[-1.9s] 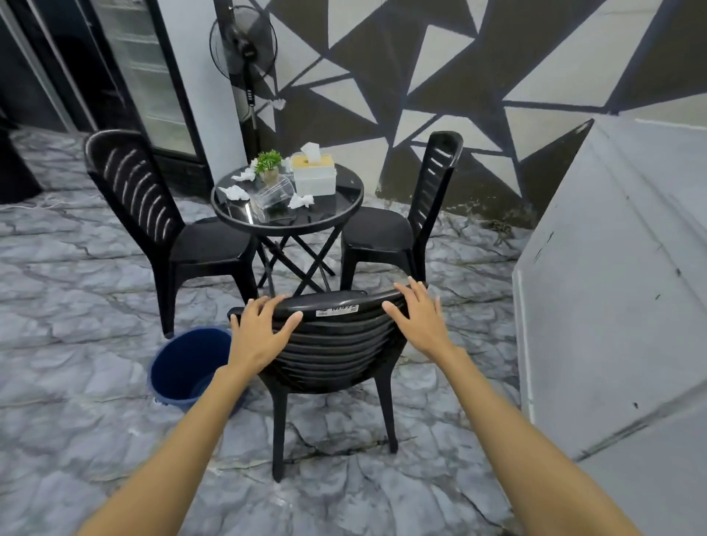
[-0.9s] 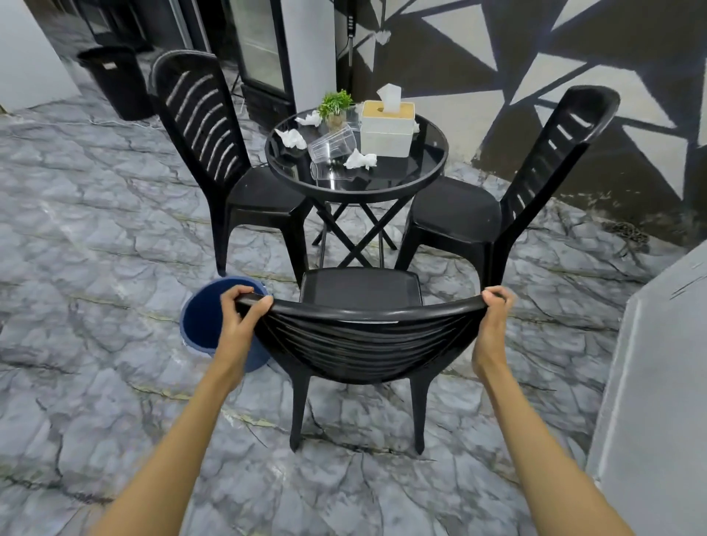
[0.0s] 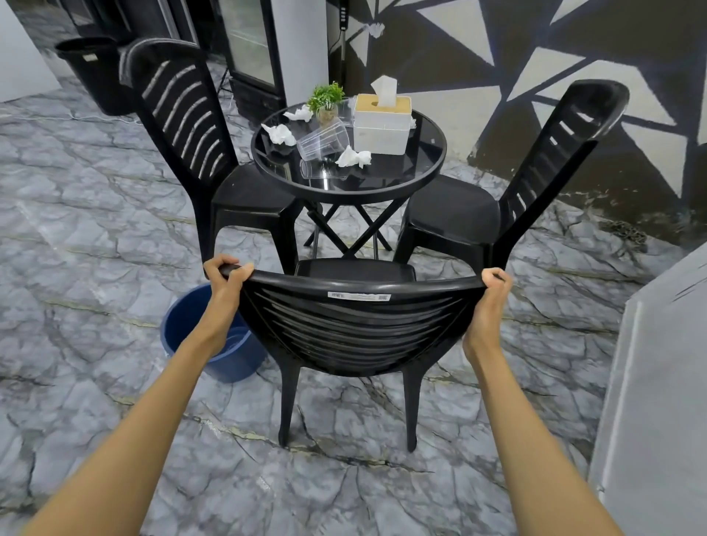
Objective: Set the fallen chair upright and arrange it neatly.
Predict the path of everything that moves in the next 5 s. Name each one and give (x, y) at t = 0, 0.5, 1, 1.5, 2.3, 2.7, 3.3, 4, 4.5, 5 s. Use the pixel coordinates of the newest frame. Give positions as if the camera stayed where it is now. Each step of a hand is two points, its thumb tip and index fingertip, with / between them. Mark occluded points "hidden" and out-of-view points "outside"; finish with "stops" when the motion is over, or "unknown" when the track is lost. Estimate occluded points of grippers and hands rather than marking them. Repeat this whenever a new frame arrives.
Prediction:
black plastic chair: (356, 329) (351, 337) (410, 314) stops
left hand: (250, 263)/(237, 262) (254, 279)/(247, 275) (376, 235)/(376, 221) (668, 257)/(640, 238) outside/(705, 103) (680, 88)/(654, 80) (633, 79)/(601, 74) (602, 84)/(573, 88) (610, 113)/(592, 128) (597, 124)/(589, 132)
right hand: (479, 276)/(481, 275) (488, 273)/(487, 273) (562, 268)/(557, 267) (677, 260)/(668, 253) outside (680, 96)/(673, 84) (629, 77)/(609, 68) (599, 81)/(572, 83) (588, 78)/(578, 80) (583, 75)/(572, 83)

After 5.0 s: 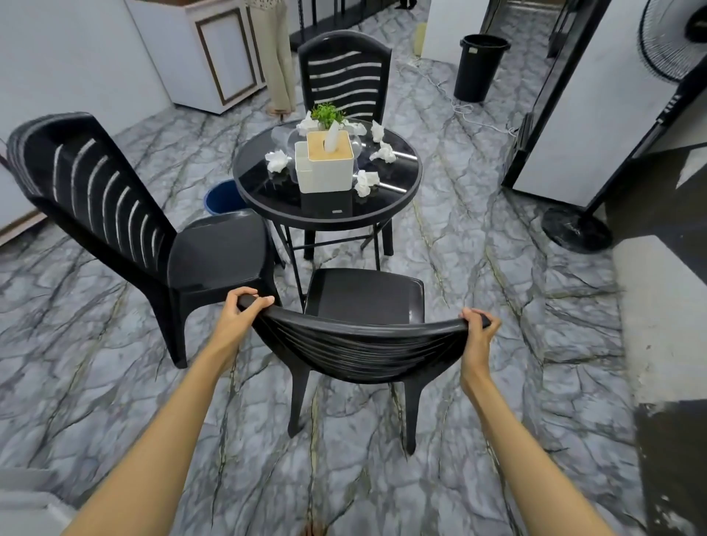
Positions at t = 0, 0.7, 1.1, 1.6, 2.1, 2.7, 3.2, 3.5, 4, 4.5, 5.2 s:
black plastic chair: (362, 343) (377, 362) (379, 373) (394, 355) (394, 343) (413, 332) (409, 329) (412, 335) (400, 334) stops
left hand: (272, 298)/(261, 293) (305, 340)/(291, 334) (306, 356)/(291, 353) (351, 343)/(336, 339) (347, 318)/(333, 323) (380, 323)/(382, 328) (367, 308)/(368, 312) (369, 319)/(373, 327) (356, 308)/(324, 291) (129, 349)/(97, 335) outside
right hand: (464, 309)/(471, 313) (512, 332)/(512, 332) (517, 342)/(520, 341) (537, 297)/(540, 300) (528, 283)/(533, 283) (546, 258)/(546, 251) (540, 263)/(545, 266) (544, 268)/(545, 272) (478, 237)/(475, 225) (162, 328)/(159, 294) outside

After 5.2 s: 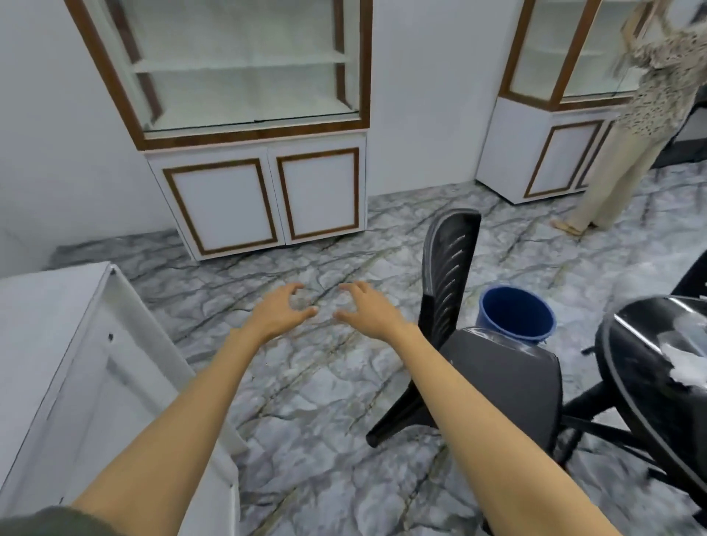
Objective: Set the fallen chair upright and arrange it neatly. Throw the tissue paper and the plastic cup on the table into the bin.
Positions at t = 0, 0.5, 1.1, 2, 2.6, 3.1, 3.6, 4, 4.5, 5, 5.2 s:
clear plastic cup: hidden hidden hidden (701, 313) (701, 313) outside outside (653, 312) (521, 325) (495, 336) (495, 336)
crumpled white tissue: outside outside outside outside outside outside outside (668, 293) (536, 312) (507, 328) (507, 328)
left hand: (321, 307)/(305, 285) (338, 203)/(333, 191) (425, 156)/(429, 150) (560, 173)/(578, 177) (646, 235)/(670, 243) outside (706, 297)/outside (644, 240)/(652, 247) (534, 269)/(541, 273) (526, 276)/(536, 281) (550, 254)/(563, 261)
right hand: (334, 310)/(341, 285) (349, 204)/(362, 195) (432, 161)/(448, 160) (562, 187)/(582, 198) (646, 251)/(660, 274) outside outside (633, 250)/(649, 273) (524, 277)/(530, 294) (518, 285)/(522, 300) (546, 263)/(549, 277)

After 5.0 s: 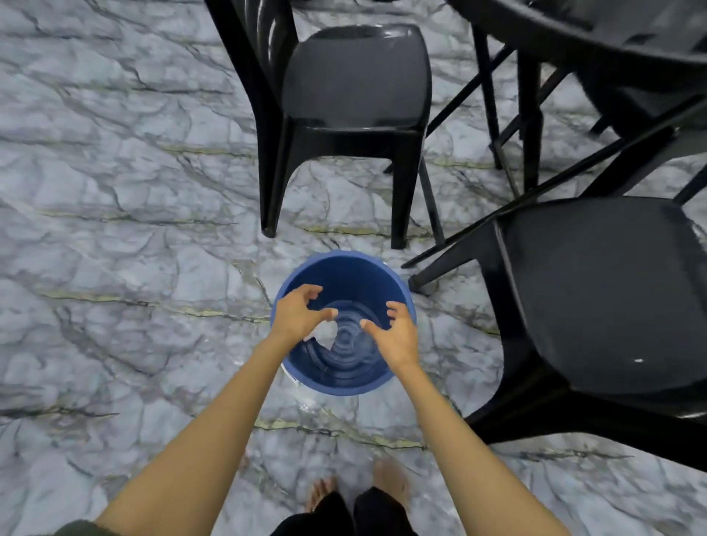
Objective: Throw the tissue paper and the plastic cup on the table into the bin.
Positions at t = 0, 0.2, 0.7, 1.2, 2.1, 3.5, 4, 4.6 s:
crumpled white tissue: outside outside outside outside outside (350, 253) hidden hidden
crumpled white tissue: outside outside outside outside outside (336, 257) hidden hidden
left hand: (338, 311)/(321, 288) (370, 246)/(350, 218) outside outside outside (382, 136)/(375, 130) outside outside
right hand: (362, 318)/(386, 302) (392, 252)/(421, 239) outside outside outside (393, 174)/(399, 168) outside outside

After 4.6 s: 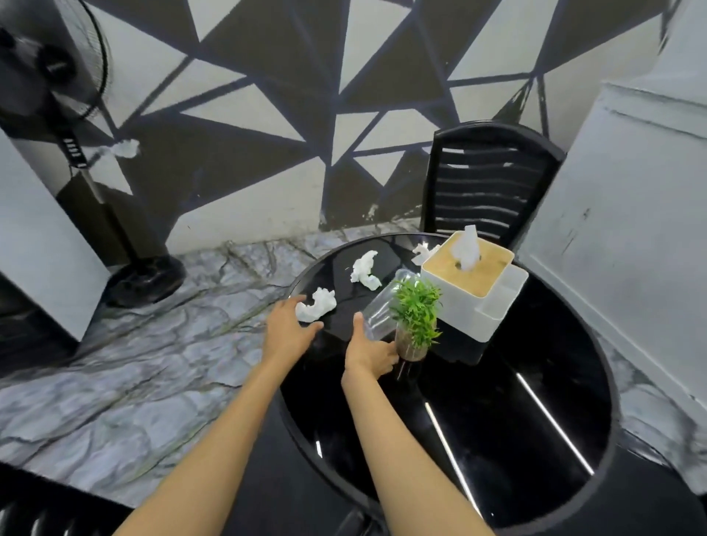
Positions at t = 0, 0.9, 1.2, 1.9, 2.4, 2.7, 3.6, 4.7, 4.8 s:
clear plastic cup: (387, 306) (363, 312) (389, 390) outside outside stops
crumpled white tissue: (316, 305) (304, 330) (322, 423) outside outside hidden hidden hidden hidden
crumpled white tissue: (365, 270) (365, 270) (365, 270) (365, 270) (365, 270) (365, 270) (365, 270) (365, 242) (371, 235)
crumpled white tissue: (423, 253) (423, 253) (423, 253) (423, 253) (423, 253) (423, 253) (423, 253) (404, 218) (410, 206)
left hand: (321, 324)/(304, 298) (303, 340)/(299, 325) (321, 439)/(315, 413) outside outside outside (374, 250)/(367, 243) (376, 245)/(375, 236) (383, 235)/(382, 226)
right hand: (358, 311)/(396, 342) (335, 341)/(373, 336) (373, 454)/(421, 418) outside outside outside (418, 207)/(435, 202) (391, 226)/(402, 224) (394, 215)/(406, 213)

